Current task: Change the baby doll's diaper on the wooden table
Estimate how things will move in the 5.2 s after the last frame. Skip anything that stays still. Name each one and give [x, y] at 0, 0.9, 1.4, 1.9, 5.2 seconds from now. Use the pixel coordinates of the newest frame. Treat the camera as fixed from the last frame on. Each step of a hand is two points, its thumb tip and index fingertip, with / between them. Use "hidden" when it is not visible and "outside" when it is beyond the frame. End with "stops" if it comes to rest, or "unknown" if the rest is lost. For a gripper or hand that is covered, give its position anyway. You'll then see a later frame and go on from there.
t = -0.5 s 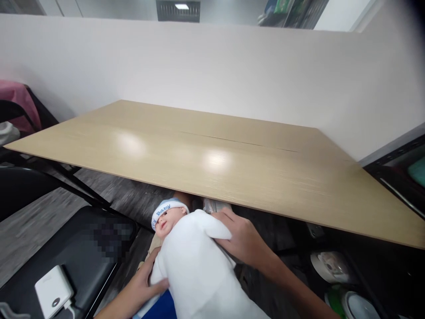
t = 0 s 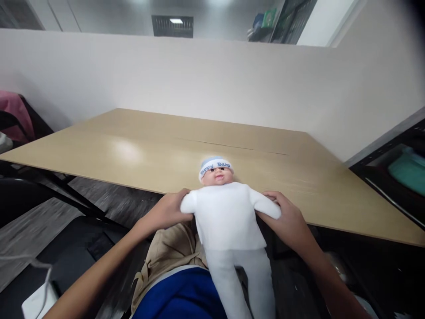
baby doll in white outfit: [230, 237] [223, 168] [223, 146] [224, 143] [224, 137]
left hand: [192, 215]/[194, 200] [201, 157]/[191, 154] [205, 139]/[196, 137] [195, 139]/[193, 137] [204, 223]/[203, 221]
right hand: [258, 207]/[261, 198] [244, 163]/[246, 162] [240, 144]/[242, 143] [246, 146]/[248, 139] [210, 197]/[211, 181]

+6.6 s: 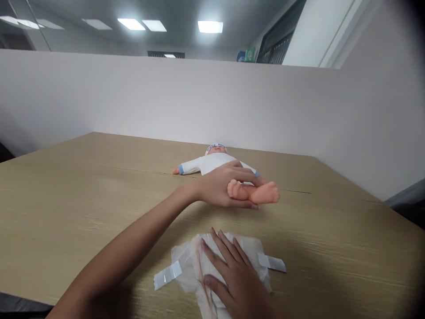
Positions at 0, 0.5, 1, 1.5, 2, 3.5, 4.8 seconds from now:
white disposable diaper: [219, 292] [217, 231] [214, 208] [219, 219] [219, 219] [218, 209] [218, 184]
left hand: [259, 209]/[263, 195] [247, 167]/[248, 158] [250, 168]/[250, 158] [251, 212]/[253, 192] [186, 231]/[201, 217] [199, 217]/[201, 216] [214, 163]/[211, 169]
right hand: [205, 274]/[200, 241] [202, 196]/[202, 183] [217, 186]/[213, 185] [235, 203]/[234, 188] [258, 231]/[241, 226] [239, 223]/[227, 219] [230, 170]/[225, 173]

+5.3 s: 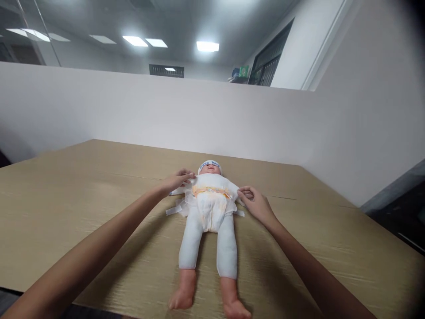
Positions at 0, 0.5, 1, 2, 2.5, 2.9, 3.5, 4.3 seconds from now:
left hand: [198, 174]/[195, 176] [228, 203]/[230, 198] [232, 213]/[229, 198] [191, 191]/[193, 188] [184, 199]/[178, 199] [180, 199]/[168, 202] [196, 182]/[198, 187] [196, 210]/[198, 209]
right hand: [236, 191]/[238, 193] [237, 211]/[244, 214] unknown

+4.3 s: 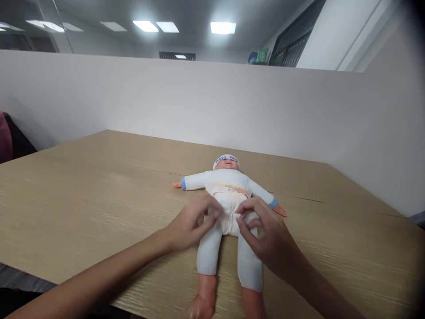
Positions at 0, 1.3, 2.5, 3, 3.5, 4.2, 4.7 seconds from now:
left hand: [217, 213]/[219, 212] [222, 222]/[214, 216] [224, 216]/[220, 215] [225, 218]/[222, 216] [221, 208]/[217, 214] [198, 202]/[196, 192] [201, 182]/[197, 178]
right hand: [240, 218]/[236, 214] [233, 232]/[236, 227] [241, 224]/[243, 223] [236, 227]/[238, 231] [241, 221]/[242, 224] [268, 221]/[265, 212] [249, 191]/[249, 183]

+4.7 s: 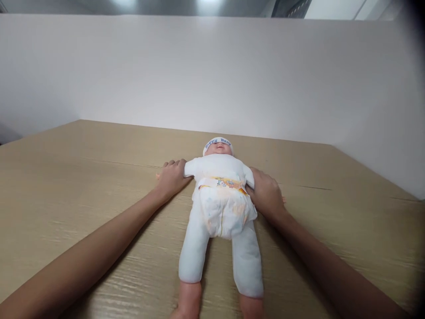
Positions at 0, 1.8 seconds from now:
right hand: [246, 182]/[246, 173] outside

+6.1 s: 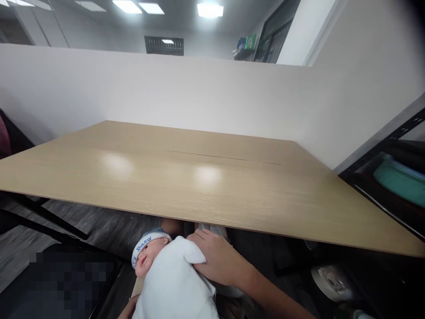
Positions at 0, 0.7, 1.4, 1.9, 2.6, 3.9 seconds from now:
baby doll in white outfit: [178, 297] [216, 253] [214, 201] [217, 166] [215, 153] [215, 152]
left hand: [162, 291]/[160, 272] [178, 223]/[185, 205] [187, 183]/[180, 179] [194, 158]/[185, 156] [192, 150]/[187, 145] [184, 156]/[175, 148]
right hand: [196, 259]/[189, 253] [251, 223]/[247, 212] [244, 192]/[243, 187] [238, 165]/[238, 161] [236, 155]/[238, 149] [241, 166]/[248, 160]

